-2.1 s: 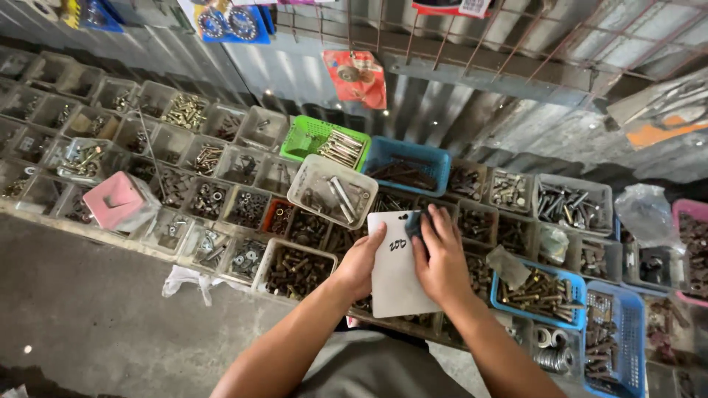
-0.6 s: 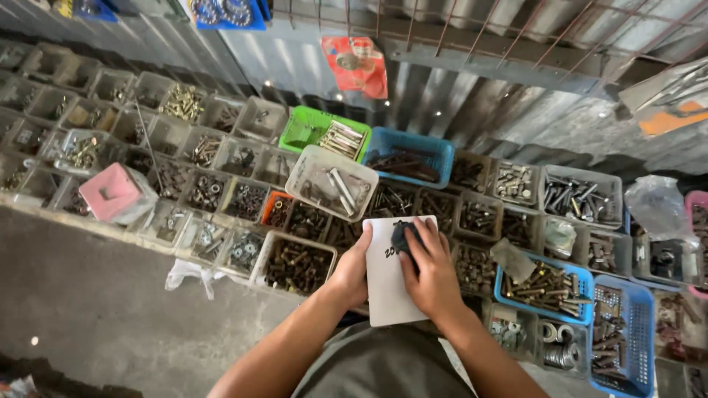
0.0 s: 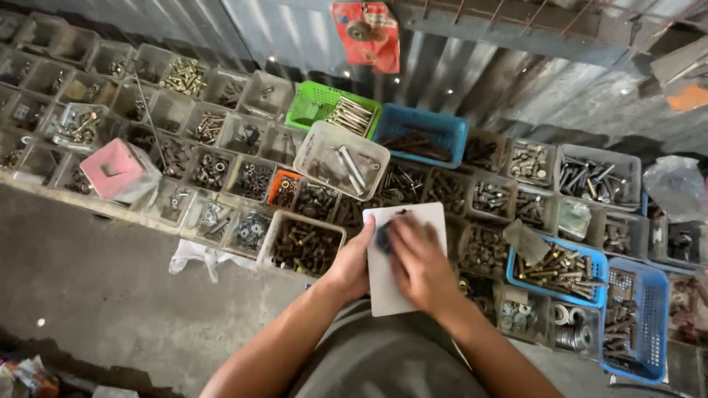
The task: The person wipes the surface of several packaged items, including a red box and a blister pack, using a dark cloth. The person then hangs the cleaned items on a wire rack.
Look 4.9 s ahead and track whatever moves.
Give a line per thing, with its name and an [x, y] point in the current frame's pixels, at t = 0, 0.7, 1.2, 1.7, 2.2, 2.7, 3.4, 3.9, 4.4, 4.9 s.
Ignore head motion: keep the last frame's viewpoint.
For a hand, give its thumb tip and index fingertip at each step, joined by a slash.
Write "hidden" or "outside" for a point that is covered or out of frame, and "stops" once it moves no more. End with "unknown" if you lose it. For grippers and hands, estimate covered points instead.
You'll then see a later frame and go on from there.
white and blue ball race blister pack: [405, 259] [403, 248] [398, 251] [396, 248] [410, 239] [397, 216] [402, 222] [392, 202] [408, 224] [405, 233]
dark cloth: [385, 238] [411, 213] [404, 216] [397, 215] [379, 216] [405, 196] [375, 221] [445, 214] [428, 215] [426, 203]
left hand: [375, 204]/[396, 230] [371, 199]/[398, 220] [367, 204]/[392, 220] [362, 201]/[388, 220] [367, 191]/[393, 216] [346, 182]/[387, 189] [343, 186]/[380, 197] [362, 189]/[342, 185] [385, 204]/[415, 208] [392, 219]/[408, 218]
right hand: [389, 258]/[386, 229] [406, 228]/[404, 203] [399, 233]/[399, 207] [394, 233]/[394, 208] [377, 236]/[378, 204] [402, 208]/[407, 178] [375, 245]/[376, 212] [428, 228]/[438, 209] [426, 215]/[446, 183] [425, 198]/[434, 164]

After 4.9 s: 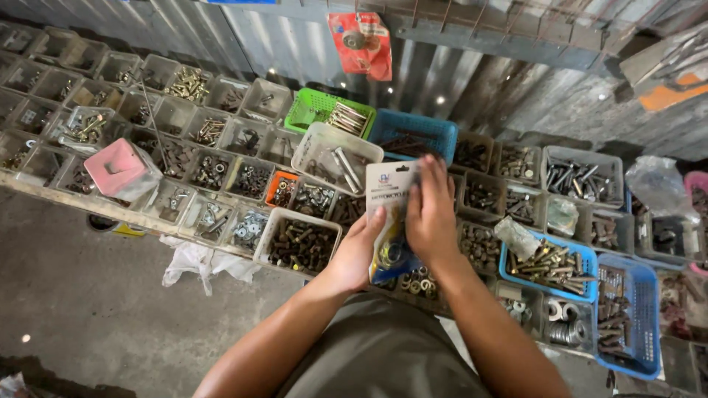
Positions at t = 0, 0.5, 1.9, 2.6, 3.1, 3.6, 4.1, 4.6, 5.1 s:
white and blue ball race blister pack: [396, 221] [387, 212] [380, 211] [382, 214] [381, 204] [383, 207] [381, 213] [406, 218] [396, 207]
dark cloth: [415, 193] [409, 199] [393, 209] [388, 236] [392, 229] [397, 217] [369, 232] [399, 229] [409, 216]
left hand: [383, 207]/[399, 208] [356, 190]/[390, 196] [356, 213]/[386, 208] [368, 230]/[381, 199] [358, 216]/[384, 195] [360, 220]/[388, 204] [346, 191]/[379, 192] [376, 209]/[376, 186] [382, 227]/[371, 185]
right hand: [414, 188]/[421, 157] [399, 205]/[410, 181] [398, 217]/[389, 195] [391, 226]/[384, 202] [398, 218]/[397, 208] [400, 213]/[399, 203] [363, 237]/[357, 226] [390, 221]/[381, 214] [400, 214]/[394, 208]

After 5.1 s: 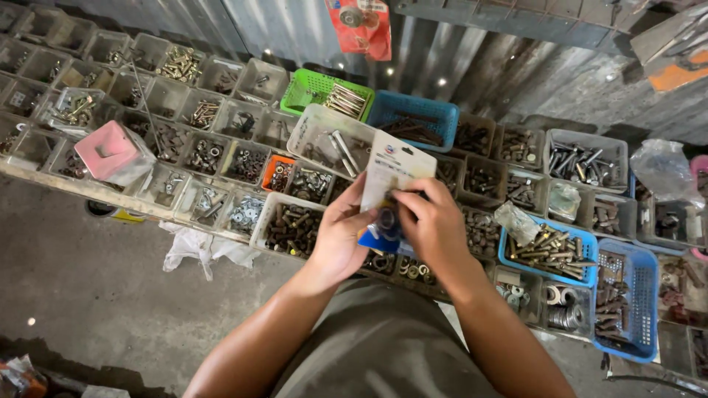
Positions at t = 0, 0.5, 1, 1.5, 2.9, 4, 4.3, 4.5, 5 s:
white and blue ball race blister pack: [394, 193] [377, 185] [383, 180] [379, 177] [403, 212] [406, 224] [402, 221] [401, 216] [386, 200]
dark cloth: [407, 203] [406, 203] [438, 200] [442, 207] [385, 186] [409, 199] [387, 206] [397, 203] [407, 191]
left hand: [379, 214]/[368, 171] [367, 208]/[353, 159] [354, 200]/[339, 167] [368, 208]/[354, 157] [386, 241]/[372, 197] [397, 256]/[389, 212] [388, 250]/[387, 216] [391, 244]/[383, 204] [377, 224]/[364, 198]
right hand: [398, 201]/[392, 195] [405, 202]/[400, 197] [415, 197]/[417, 186] [434, 198]/[434, 186] [373, 195]/[367, 189] [399, 196]/[392, 187] [378, 211]/[371, 203] [387, 200]/[382, 191] [405, 189]/[407, 176]

